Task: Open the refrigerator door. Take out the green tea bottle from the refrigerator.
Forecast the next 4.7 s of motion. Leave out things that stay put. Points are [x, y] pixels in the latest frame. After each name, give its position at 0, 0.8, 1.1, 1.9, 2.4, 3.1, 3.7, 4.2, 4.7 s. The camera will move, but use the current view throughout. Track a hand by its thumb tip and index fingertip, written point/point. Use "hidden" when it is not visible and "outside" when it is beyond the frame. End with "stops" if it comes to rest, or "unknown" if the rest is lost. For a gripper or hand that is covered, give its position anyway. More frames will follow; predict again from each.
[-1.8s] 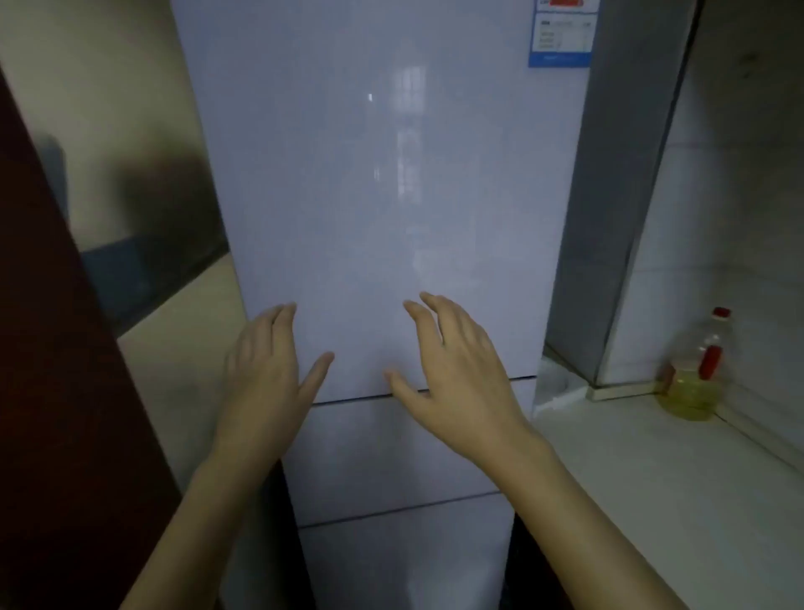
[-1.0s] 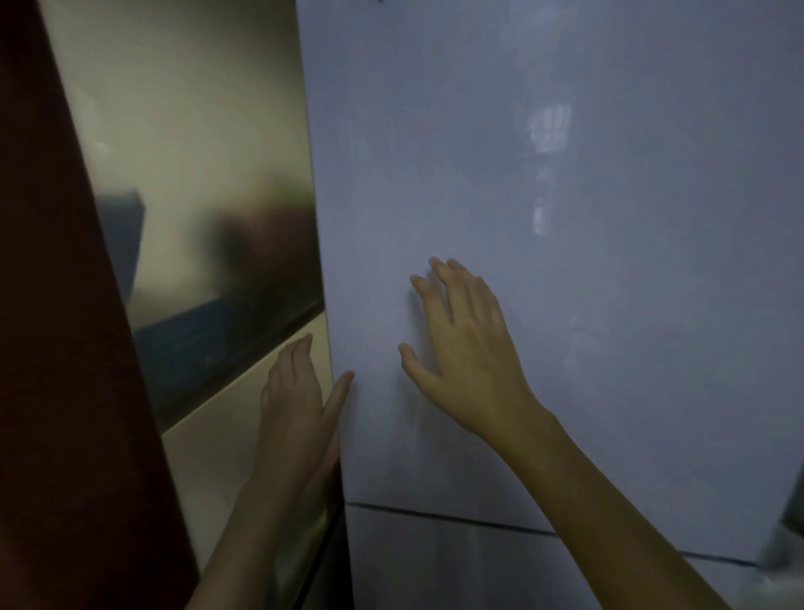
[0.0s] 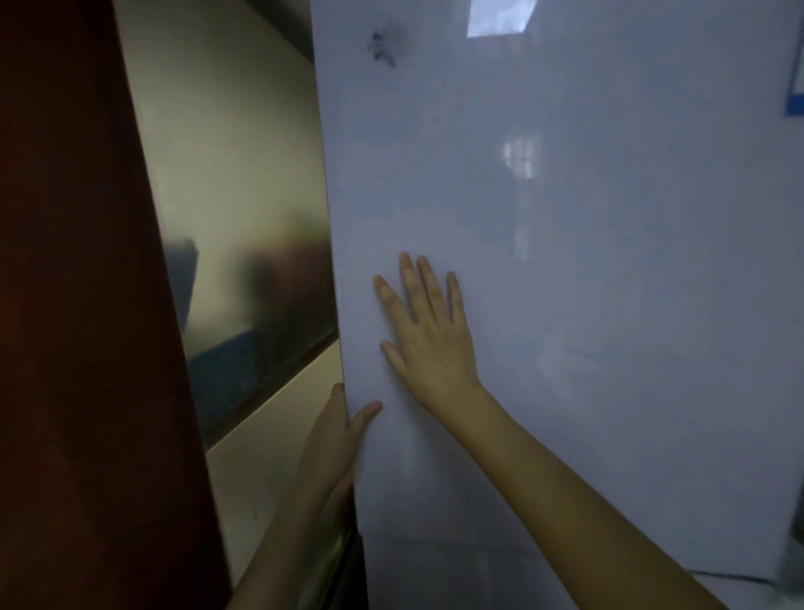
white upper refrigerator door: [559, 239] [592, 286] [652, 314] hidden hidden hidden outside stops
left hand: [387, 396]/[362, 387] [365, 540]/[333, 541] [380, 609]/[331, 605] outside unknown
right hand: [385, 338]/[390, 272] [307, 422]/[359, 294] [308, 475]/[373, 312] unknown

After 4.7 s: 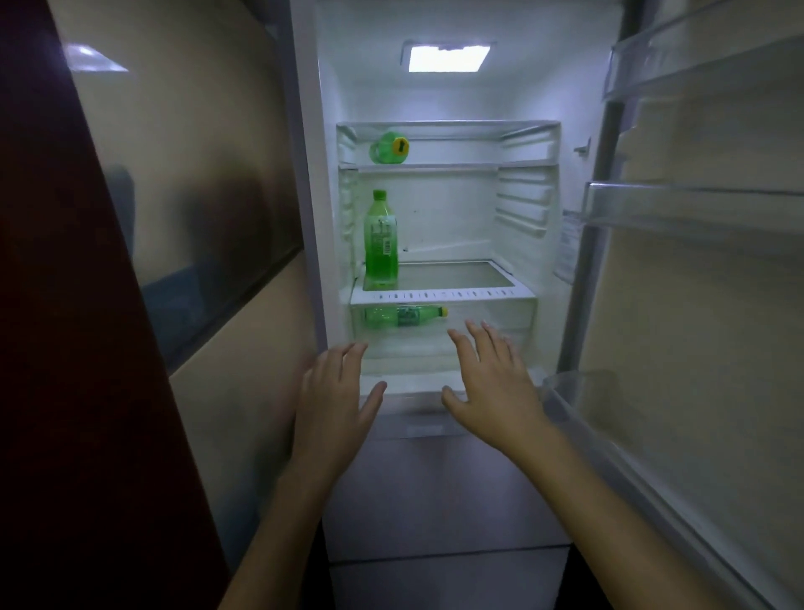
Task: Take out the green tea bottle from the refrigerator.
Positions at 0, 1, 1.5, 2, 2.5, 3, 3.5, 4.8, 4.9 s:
large green tea bottle: [381, 243] [381, 243] [381, 243] [381, 243] [381, 243] [385, 241] [393, 247] stops
green bottle cap: [379, 195] [379, 195] [379, 195] [379, 195] [379, 195] [383, 193] [391, 194] stops
left hand: [381, 385]/[363, 345] [413, 283]/[397, 251] [401, 264]/[384, 240] [405, 220]/[389, 188] [402, 214]/[369, 192] [402, 225]/[377, 209] [411, 223]/[381, 222] [408, 229]/[394, 209] [408, 230]/[392, 209]
right hand: [442, 383]/[452, 325] [447, 291]/[459, 259] [431, 313]/[442, 282] [402, 266]/[415, 236] [405, 254]/[406, 235] [409, 253]/[409, 246] [414, 257]/[410, 267] [417, 242]/[412, 264] [418, 241]/[409, 265]

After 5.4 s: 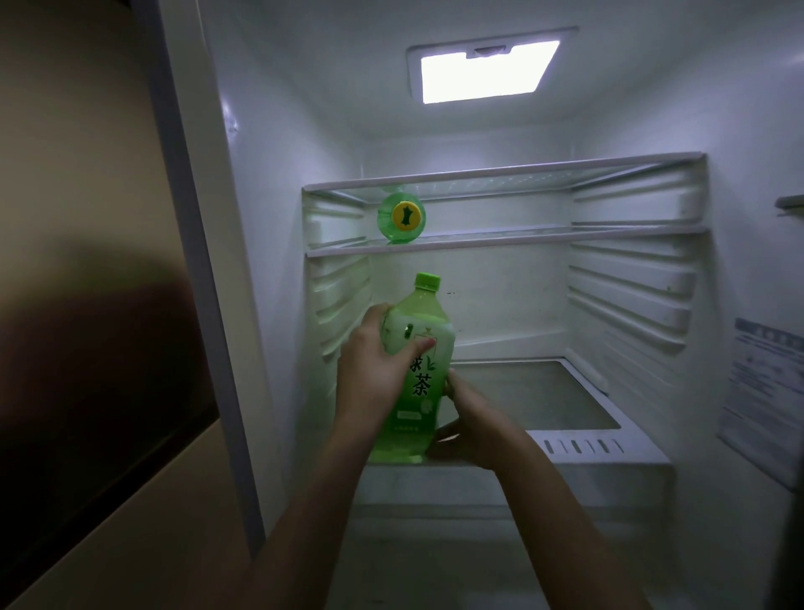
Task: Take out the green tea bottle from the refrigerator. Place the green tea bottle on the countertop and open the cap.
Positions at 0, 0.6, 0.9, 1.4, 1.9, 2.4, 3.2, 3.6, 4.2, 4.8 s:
large green tea bottle: [412, 375] [382, 423] [323, 551] hidden hidden hidden hidden hidden hidden hidden
green bottle cap: [427, 283] [385, 302] [333, 366] hidden hidden hidden hidden hidden hidden hidden
left hand: [432, 336]/[402, 306] [405, 368]/[359, 316] [356, 464]/[311, 384] unknown
right hand: [437, 367]/[417, 400] [419, 399]/[403, 432] [423, 521]/[403, 546] outside unknown

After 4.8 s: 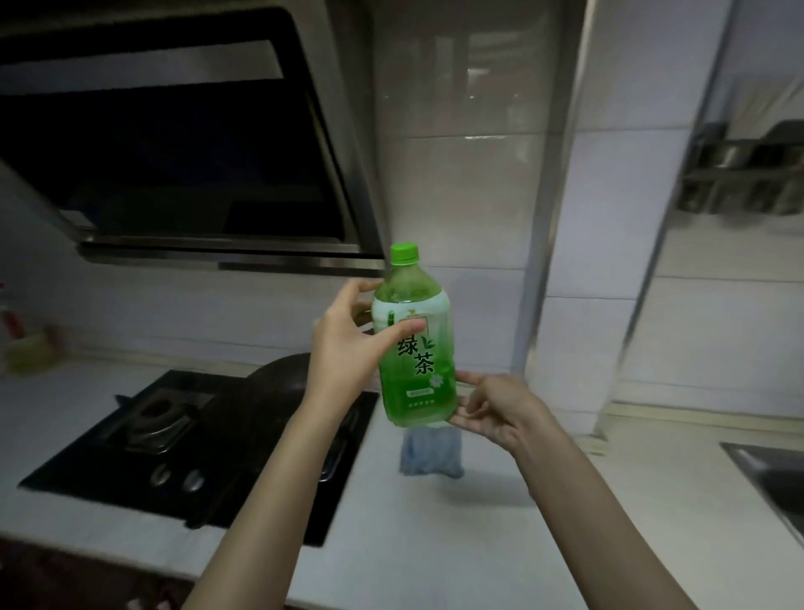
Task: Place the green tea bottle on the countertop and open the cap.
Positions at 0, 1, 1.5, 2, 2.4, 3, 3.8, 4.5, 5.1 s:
large green tea bottle: [413, 343] [521, 408] [480, 441] [482, 461] [492, 468] stops
green bottle cap: [403, 253] [533, 342] [487, 389] [488, 413] [497, 427] stops
left hand: [424, 324]/[391, 289] [538, 400]/[512, 358] [490, 443]/[478, 395] [494, 458]/[483, 421] [502, 467]/[491, 434] stops
right hand: [479, 419]/[453, 381] [554, 469]/[538, 446] [503, 468]/[502, 466] [501, 475]/[496, 478] [514, 467]/[494, 466] [484, 410]/[502, 416] [485, 423]/[495, 422] [482, 424]/[502, 419] [486, 425]/[490, 411]

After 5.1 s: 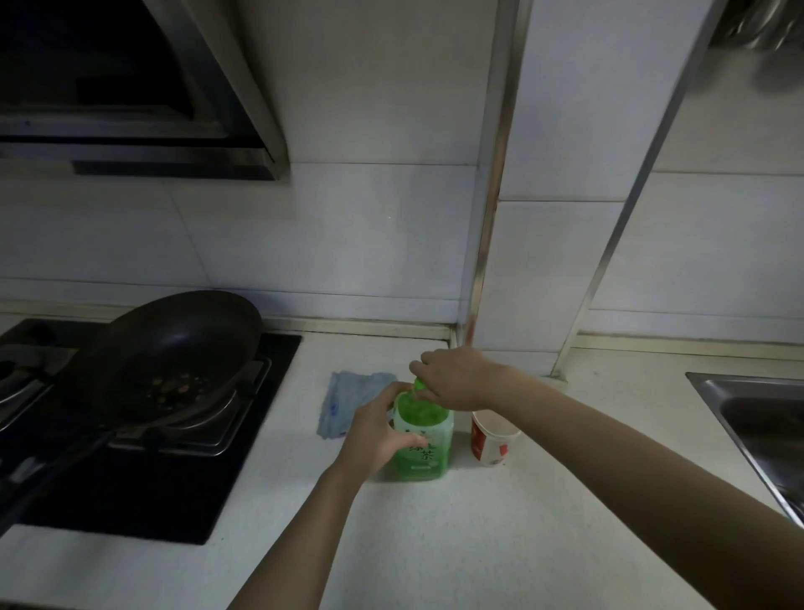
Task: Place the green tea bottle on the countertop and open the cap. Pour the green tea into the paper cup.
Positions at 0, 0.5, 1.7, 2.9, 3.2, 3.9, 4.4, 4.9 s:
green bottle cap: [421, 384] [420, 384] [421, 386] [455, 472] [456, 480] [463, 477] stops
left hand: [428, 441]/[416, 395] [429, 442]/[417, 396] [428, 440]/[414, 391] [427, 443]/[415, 393] [427, 443]/[415, 394] [420, 429]/[422, 405] [439, 440]/[402, 379] [443, 432]/[420, 396]
right hand: [410, 386]/[418, 363] [413, 385]/[421, 367] [417, 404]/[396, 375] [446, 483]/[457, 458] [445, 497]/[453, 475] [412, 411]/[413, 369] [409, 415]/[421, 388] [433, 412]/[424, 378]

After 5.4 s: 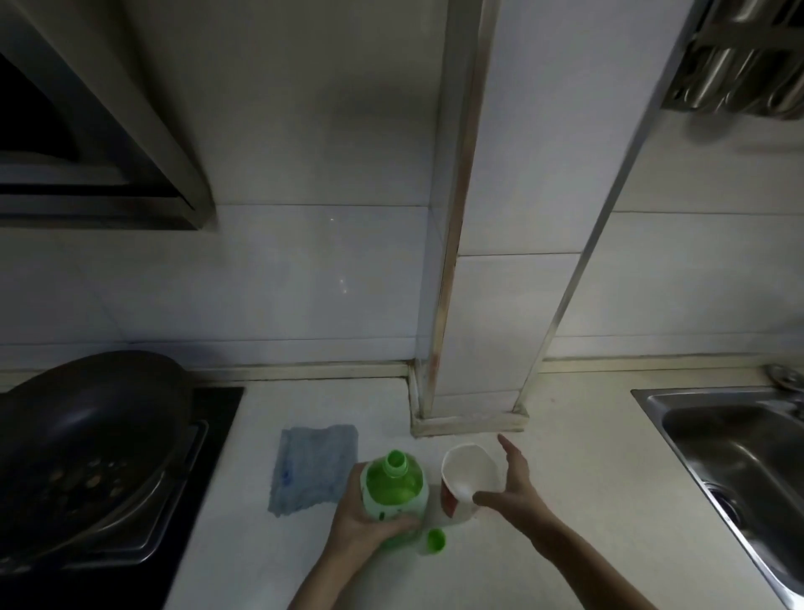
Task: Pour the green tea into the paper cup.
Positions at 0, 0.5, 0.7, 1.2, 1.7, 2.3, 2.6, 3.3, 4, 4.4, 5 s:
large green tea bottle: [394, 499] [396, 500] [397, 500] [399, 498] [402, 420] [409, 417] [397, 414] [394, 420] [403, 424] [398, 419] [406, 417]
red and white paper cup: [467, 482] [463, 483] [453, 476] [476, 454] [490, 426] [513, 445] [512, 460] [505, 475] [510, 482] [503, 479] [501, 485]
left hand: [415, 536]/[384, 477] [420, 534]/[386, 477] [422, 535]/[387, 480] [433, 507]/[386, 474] [441, 452]/[396, 409] [430, 453]/[414, 392] [408, 454]/[403, 397] [400, 463]/[406, 407] [408, 461]/[413, 409] [401, 456]/[407, 405] [409, 455]/[417, 402]
right hand: [467, 502]/[496, 438] [466, 535]/[470, 462] [443, 506]/[455, 449] [463, 481]/[482, 425] [479, 466]/[500, 393] [502, 485]/[529, 416] [505, 506]/[533, 429] [502, 519]/[519, 442] [503, 523]/[525, 452] [493, 521]/[520, 451] [493, 528]/[515, 458]

